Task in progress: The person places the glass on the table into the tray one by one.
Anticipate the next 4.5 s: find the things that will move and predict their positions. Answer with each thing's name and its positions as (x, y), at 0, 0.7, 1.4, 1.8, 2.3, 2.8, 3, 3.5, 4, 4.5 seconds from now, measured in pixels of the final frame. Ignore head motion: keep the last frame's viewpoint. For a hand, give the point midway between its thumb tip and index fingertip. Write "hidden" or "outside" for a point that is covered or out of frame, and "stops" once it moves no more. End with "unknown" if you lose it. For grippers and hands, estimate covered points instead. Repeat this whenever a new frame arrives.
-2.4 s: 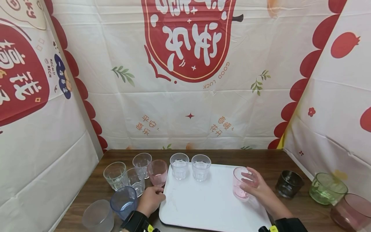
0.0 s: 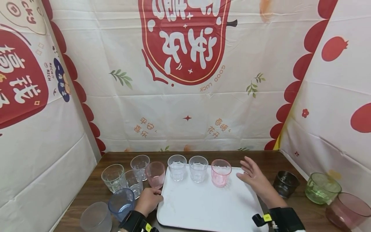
dark gray glass: (285, 184) (285, 184) (285, 184) (285, 184) (285, 184) (285, 184) (284, 183) (284, 183) (283, 184) (278, 183)
right hand: (248, 165) (307, 177) (327, 188) (321, 189) (316, 186) (304, 181) (300, 180) (294, 175) (291, 176) (284, 174)

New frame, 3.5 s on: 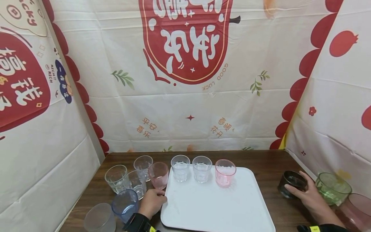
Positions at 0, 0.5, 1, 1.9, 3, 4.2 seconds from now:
dark gray glass: (292, 184) (290, 184) (284, 184) (281, 182) (263, 174) (245, 176)
right hand: (301, 176) (298, 176) (291, 175) (288, 173) (270, 167) (250, 169)

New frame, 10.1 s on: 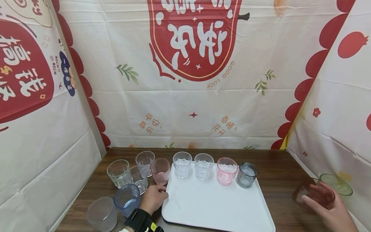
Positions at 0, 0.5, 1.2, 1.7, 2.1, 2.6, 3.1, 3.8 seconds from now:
tall mauve glass: (313, 196) (285, 192) (242, 189) (220, 185) (202, 182) (188, 180) (179, 180) (180, 181)
right hand: (316, 187) (288, 185) (244, 183) (222, 180) (205, 177) (191, 174) (183, 175) (196, 180)

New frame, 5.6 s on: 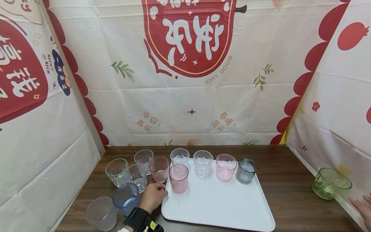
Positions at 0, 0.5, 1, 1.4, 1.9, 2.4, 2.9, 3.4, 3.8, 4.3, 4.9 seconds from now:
green glass: (330, 184) (330, 184) (330, 184) (328, 180) (323, 179) (308, 178) (291, 176) (271, 181) (252, 183) (228, 181) (213, 180)

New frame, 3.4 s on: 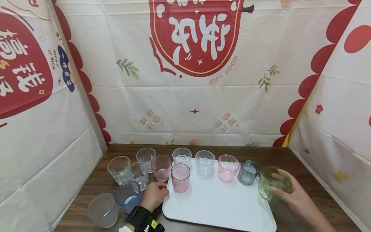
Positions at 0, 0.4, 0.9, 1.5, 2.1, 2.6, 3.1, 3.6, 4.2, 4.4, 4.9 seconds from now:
green glass: (274, 184) (254, 185) (231, 182) (215, 181) (207, 180) (204, 180) stops
right hand: (280, 178) (261, 179) (236, 177) (220, 175) (212, 175) (210, 177) (228, 173) (273, 185) (275, 195) (272, 195) (267, 198)

